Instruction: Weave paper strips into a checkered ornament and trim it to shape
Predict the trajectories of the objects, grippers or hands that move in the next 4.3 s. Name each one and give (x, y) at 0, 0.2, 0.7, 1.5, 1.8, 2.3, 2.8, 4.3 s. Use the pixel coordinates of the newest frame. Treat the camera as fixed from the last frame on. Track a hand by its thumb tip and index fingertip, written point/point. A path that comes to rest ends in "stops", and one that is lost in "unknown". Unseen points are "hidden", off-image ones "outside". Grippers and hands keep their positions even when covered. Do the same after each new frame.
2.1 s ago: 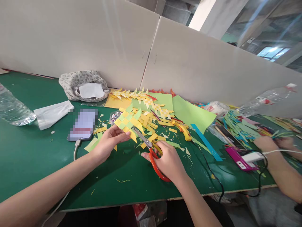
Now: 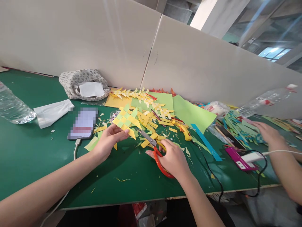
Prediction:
scissors with red and yellow handles: (156, 148) (162, 141) (158, 142) (171, 142) (163, 144) (162, 145) (163, 144) (158, 148)
yellow and green woven paper ornament: (126, 120) (123, 119) (139, 136) (137, 133) (134, 139) (134, 144) (137, 150) (143, 136)
left hand: (129, 130)/(125, 130) (126, 126)/(122, 129) (140, 145)/(138, 144) (138, 142)/(137, 140) (140, 146)/(139, 140) (135, 143)/(137, 140) (135, 137)/(138, 134) (139, 145)/(135, 135)
right hand: (149, 151)/(163, 153) (157, 145)/(166, 149) (143, 144)/(152, 144) (154, 140)/(162, 142) (147, 145)/(156, 145) (149, 142)/(153, 146) (146, 149)/(156, 147) (140, 148)/(146, 144)

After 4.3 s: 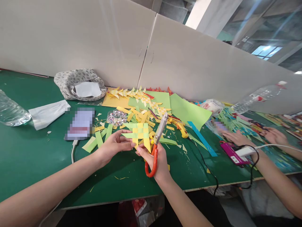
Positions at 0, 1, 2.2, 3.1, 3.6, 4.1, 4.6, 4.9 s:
scissors with red and yellow handles: (155, 145) (143, 150) (144, 149) (146, 152) stops
yellow and green woven paper ornament: (140, 134) (127, 117) (127, 117) (127, 118) (126, 119) (127, 123) stops
left hand: (136, 144)/(132, 134) (127, 133)/(121, 122) (129, 133)/(122, 124) (128, 132)/(120, 125) (127, 130)/(121, 126) (129, 134)/(125, 131) (131, 137)/(124, 136) (132, 136)/(128, 135)
right hand: (137, 146)/(143, 142) (136, 153)/(145, 147) (136, 154)/(147, 154) (136, 157)/(147, 158) (136, 158)/(148, 159) (139, 157)/(149, 157) stops

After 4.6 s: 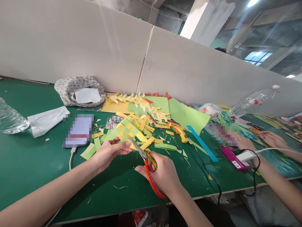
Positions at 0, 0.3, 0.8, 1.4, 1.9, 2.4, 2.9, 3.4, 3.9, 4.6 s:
scissors with red and yellow handles: (146, 160) (146, 160) (146, 160) (161, 143) (162, 149) (160, 152) (158, 149) (149, 154) (149, 155) (150, 156)
yellow and green woven paper ornament: (126, 131) (127, 130) (128, 130) (128, 132) (129, 160) (132, 163) (133, 162) (132, 160) (134, 161) (133, 162)
left hand: (130, 143)/(123, 142) (131, 142)/(127, 142) (131, 142)/(126, 142) (131, 141)/(129, 140) (122, 149)/(130, 147) (129, 159)/(138, 160) (136, 155)/(133, 152) (133, 147)/(132, 147) (134, 150)/(134, 147) (134, 151)/(134, 149)
right hand: (138, 166)/(150, 167) (138, 166)/(151, 166) (137, 164)/(151, 165) (153, 143)/(156, 152) (148, 148)/(152, 152) (143, 154)/(153, 153) (145, 151)/(153, 148) (149, 157)/(154, 151) (150, 159)/(155, 150) (146, 161)/(154, 157)

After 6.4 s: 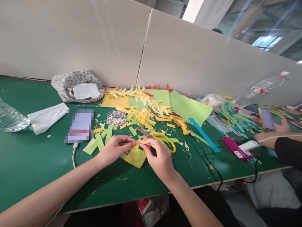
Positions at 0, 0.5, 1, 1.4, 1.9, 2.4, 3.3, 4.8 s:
yellow and green woven paper ornament: (136, 155) (136, 160) (136, 151) (139, 155) (141, 155) (142, 158) stops
left hand: (137, 143)/(138, 145) (137, 147)/(139, 150) (136, 139)/(133, 142) (138, 141)/(138, 144) (137, 146)/(137, 148) (137, 146)/(138, 148) (136, 147)/(137, 149) (137, 146)/(134, 139)
right hand: (144, 145)/(142, 143) (147, 147)/(145, 150) (149, 140)/(153, 141) (141, 142)/(148, 140) (141, 144)/(145, 145) (141, 145)/(150, 143) (141, 146)/(150, 144) (140, 147)/(145, 149)

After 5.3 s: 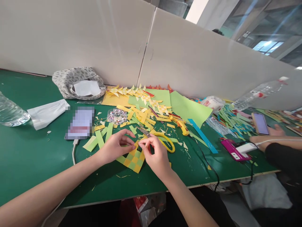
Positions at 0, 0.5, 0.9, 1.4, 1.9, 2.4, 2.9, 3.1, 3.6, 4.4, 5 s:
left hand: (137, 146)/(134, 138) (137, 147)/(134, 139) (135, 148)/(133, 141) (136, 145)/(133, 138) (135, 148)/(132, 142) (136, 148)/(132, 141) (135, 150)/(132, 143) (136, 150)/(130, 144) (136, 150)/(126, 144) (138, 144)/(129, 140) (138, 148)/(130, 143)
right hand: (143, 143)/(146, 148) (141, 147)/(144, 151) (142, 148)/(144, 154) (147, 143)/(152, 148) (141, 148)/(146, 153) (142, 148)/(149, 152) (145, 151)/(141, 158) (146, 151)/(142, 157) (143, 147)/(149, 150) (145, 150)/(146, 155) (141, 145)/(151, 142)

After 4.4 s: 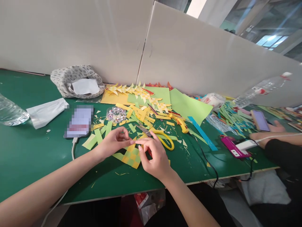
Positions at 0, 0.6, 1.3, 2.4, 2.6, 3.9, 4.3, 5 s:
scissors with red and yellow handles: (151, 135) (151, 135) (151, 135) (151, 135) (151, 135) (152, 135) (157, 131) (147, 138)
yellow and green woven paper ornament: (133, 155) (136, 161) (135, 157) (138, 143) (138, 146) (132, 130) (130, 135) (132, 145)
left hand: (136, 142)/(127, 138) (137, 146)/(129, 142) (136, 149)/(129, 142) (133, 137)/(124, 132) (134, 137)/(123, 133) (124, 125)/(117, 126) (126, 128)/(125, 124) (131, 135)/(130, 126)
right hand: (143, 148)/(145, 153) (139, 143)/(149, 140) (141, 139)/(148, 137) (140, 142)/(149, 129) (138, 146)/(145, 129) (160, 145)/(158, 136) (153, 137)/(163, 127) (145, 143)/(153, 133)

